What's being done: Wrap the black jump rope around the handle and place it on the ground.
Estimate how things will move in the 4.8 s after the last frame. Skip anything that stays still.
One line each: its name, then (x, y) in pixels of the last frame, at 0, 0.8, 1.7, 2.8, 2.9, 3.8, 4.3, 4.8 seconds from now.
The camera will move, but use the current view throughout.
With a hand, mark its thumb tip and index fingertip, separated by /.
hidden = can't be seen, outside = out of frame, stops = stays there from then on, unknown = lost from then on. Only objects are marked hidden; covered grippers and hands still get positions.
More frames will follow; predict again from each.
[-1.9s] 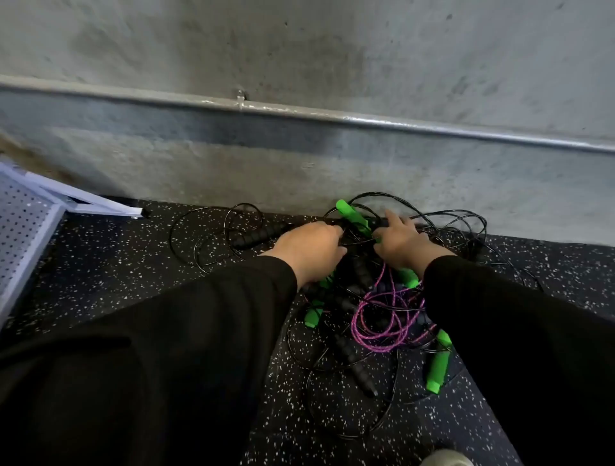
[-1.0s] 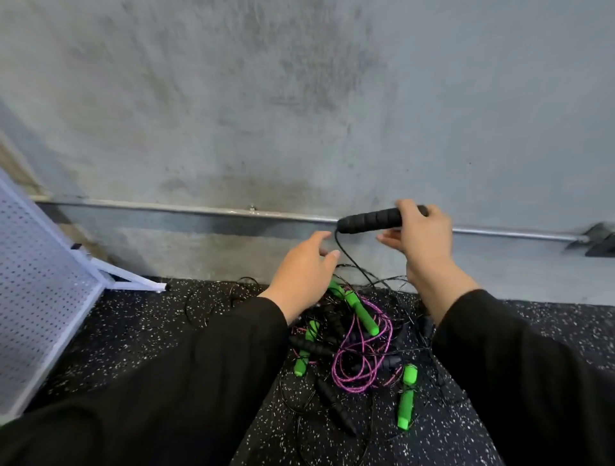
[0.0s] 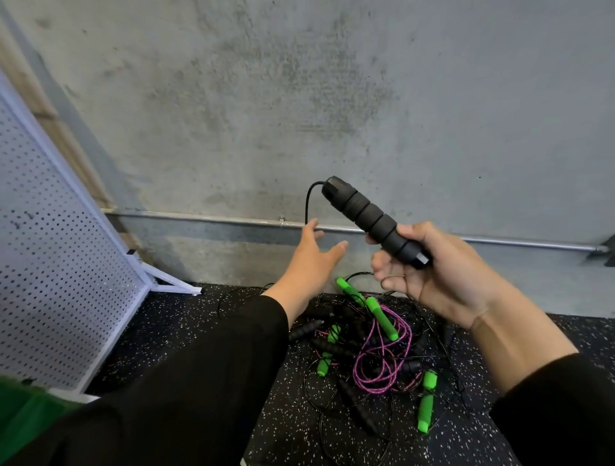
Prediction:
black jump rope with foam handles: (373, 221) (374, 214) (384, 202) (359, 224) (360, 224) (378, 213) (367, 215) (398, 195)
left hand: (343, 238)/(319, 221) (319, 191)/(327, 209) (339, 262)/(336, 236) (324, 208)/(333, 223) (313, 203)/(320, 220) (339, 225)/(347, 238) (324, 242)/(337, 239) (349, 289)/(342, 282)
right hand: (395, 231)/(363, 242) (357, 251)/(360, 241) (363, 227)/(366, 219) (347, 257)/(353, 242) (349, 257)/(355, 241) (365, 242)/(367, 231) (354, 244)/(357, 232) (373, 207)/(378, 196)

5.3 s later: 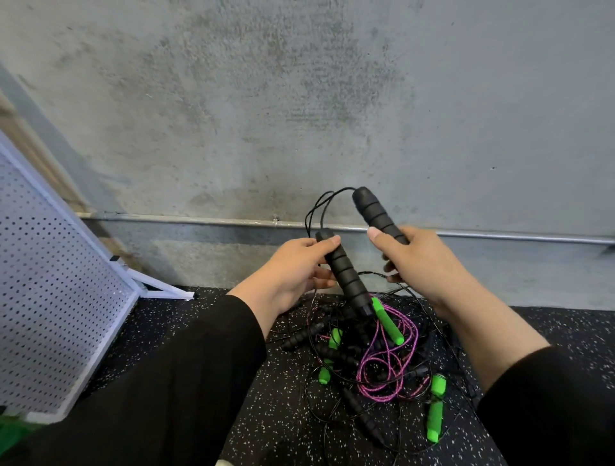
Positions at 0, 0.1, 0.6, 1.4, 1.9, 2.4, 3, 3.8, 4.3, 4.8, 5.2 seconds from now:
black jump rope with foam handles: (363, 245) (359, 249) (353, 253) (353, 258) (375, 240) (386, 226) (343, 245) (376, 236) (355, 240) (358, 247) (370, 243)
left hand: (342, 240)/(338, 252) (344, 235)/(341, 248) (339, 219)/(341, 232) (329, 195)/(348, 217) (299, 196)/(321, 209) (342, 239)/(351, 262) (343, 217)/(334, 245) (351, 223)/(350, 256) (336, 202)/(349, 254) (337, 215)/(348, 241) (337, 219)/(353, 251)
right hand: (368, 230)/(377, 250) (356, 238)/(361, 251) (348, 254)/(342, 261) (365, 240)/(317, 263) (390, 230)/(332, 241) (402, 217)/(371, 230) (336, 271)/(336, 218) (372, 260)/(372, 219) (363, 269)/(355, 211) (353, 262)/(354, 264) (372, 264)/(368, 245)

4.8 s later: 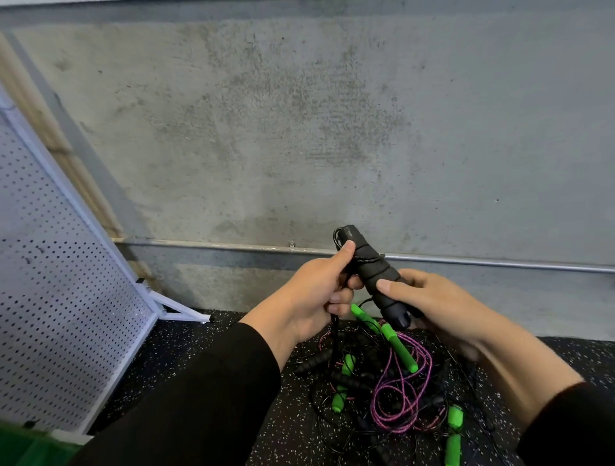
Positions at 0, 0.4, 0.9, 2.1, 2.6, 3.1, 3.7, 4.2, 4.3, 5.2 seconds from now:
black jump rope with foam handles: (373, 273) (384, 269) (378, 266) (395, 242) (379, 254) (359, 268) (361, 255) (386, 258) (400, 245) (368, 264)
left hand: (354, 243)/(363, 267) (354, 247)/(369, 276) (350, 240)/(361, 283) (359, 243)/(373, 274) (355, 236)/(369, 281) (349, 243)/(353, 280) (350, 236)/(349, 269) (365, 235)/(365, 280) (358, 229)/(370, 282) (353, 243)/(348, 268)
right hand: (370, 286)/(370, 288) (386, 288)/(382, 271) (380, 294)/(375, 247) (413, 240)/(391, 250) (385, 272)/(392, 252) (354, 304)/(365, 254) (363, 294)/(370, 240) (402, 248)/(378, 262) (416, 239)/(397, 247) (378, 261)/(378, 249)

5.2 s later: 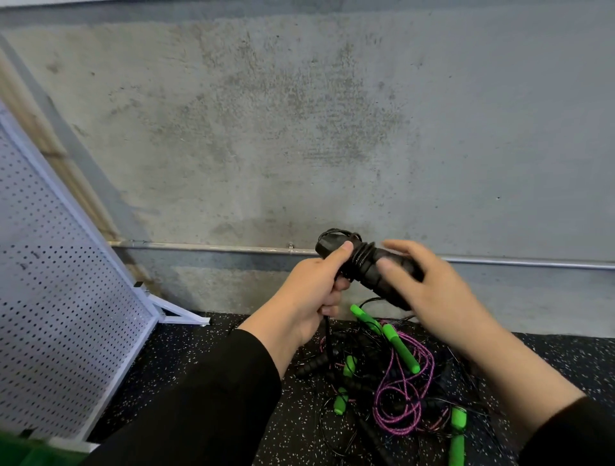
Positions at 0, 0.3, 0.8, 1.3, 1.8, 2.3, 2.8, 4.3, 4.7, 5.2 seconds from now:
black jump rope with foam handles: (368, 266) (380, 268) (388, 246) (361, 264) (369, 261) (361, 258) (395, 233) (359, 249) (363, 245) (377, 260)
left hand: (353, 245)/(347, 270) (357, 246)/(350, 270) (354, 238)/(367, 281) (342, 244)/(346, 274) (343, 249)/(348, 267) (350, 238)/(341, 267) (355, 240)/(370, 278) (358, 253)/(349, 272) (366, 260)/(364, 277) (356, 242)/(359, 271)
right hand: (378, 262)/(377, 250) (403, 256)/(366, 275) (399, 261)/(395, 243) (366, 296)/(358, 251) (378, 268)/(381, 253) (375, 262)/(372, 252) (409, 245)/(401, 244) (387, 247)/(374, 253) (394, 260)/(378, 257) (384, 290)/(393, 250)

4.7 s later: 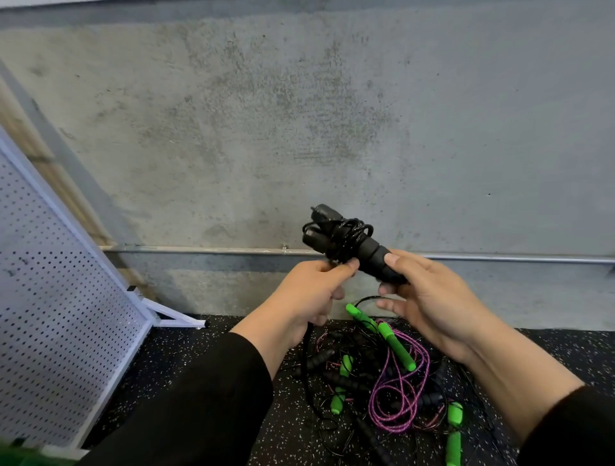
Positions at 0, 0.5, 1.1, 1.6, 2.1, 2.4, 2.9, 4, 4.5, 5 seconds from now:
black jump rope with foam handles: (354, 245) (368, 259) (367, 266) (381, 251) (356, 275) (365, 273) (373, 253) (364, 269) (360, 253) (374, 247)
left hand: (356, 260)/(355, 276) (346, 241)/(350, 271) (345, 243)/(335, 271) (347, 241)/(356, 279) (350, 248)/(349, 285) (352, 249)/(350, 280) (353, 244)/(358, 274) (364, 250)/(353, 281) (355, 244)/(356, 273) (358, 250)/(361, 284)
right hand: (384, 259)/(368, 257) (376, 289)/(384, 248) (385, 257)/(352, 276) (391, 254)/(391, 238) (354, 306)/(354, 254) (389, 253)/(371, 266) (397, 248)/(375, 258) (369, 285)/(359, 289) (361, 279)/(370, 259) (387, 252)/(386, 237)

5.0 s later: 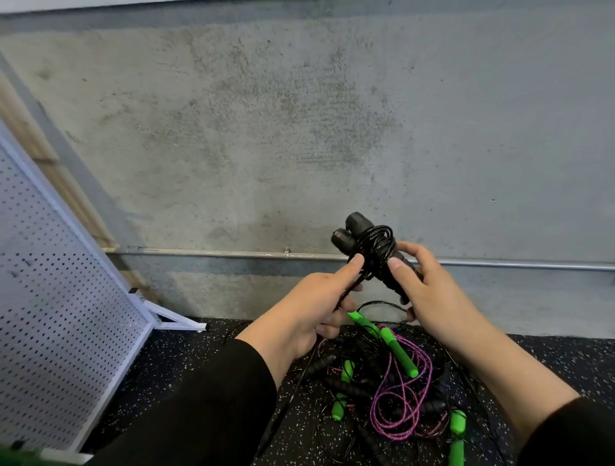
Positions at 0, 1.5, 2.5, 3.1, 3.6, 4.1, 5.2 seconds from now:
black jump rope with foam handles: (377, 253) (383, 277) (389, 265) (386, 275) (385, 276) (391, 271) (389, 268)
left hand: (361, 255)/(364, 289) (369, 264)/(367, 294) (369, 299)/(373, 298) (348, 300)/(359, 308) (359, 258)/(360, 274) (344, 239)/(364, 225) (350, 241)/(350, 228)
right hand: (391, 258)/(389, 242) (392, 261)/(367, 276) (370, 282)/(384, 245) (373, 275)/(388, 245) (370, 276)/(383, 249) (397, 256)/(385, 245) (395, 253)/(378, 249)

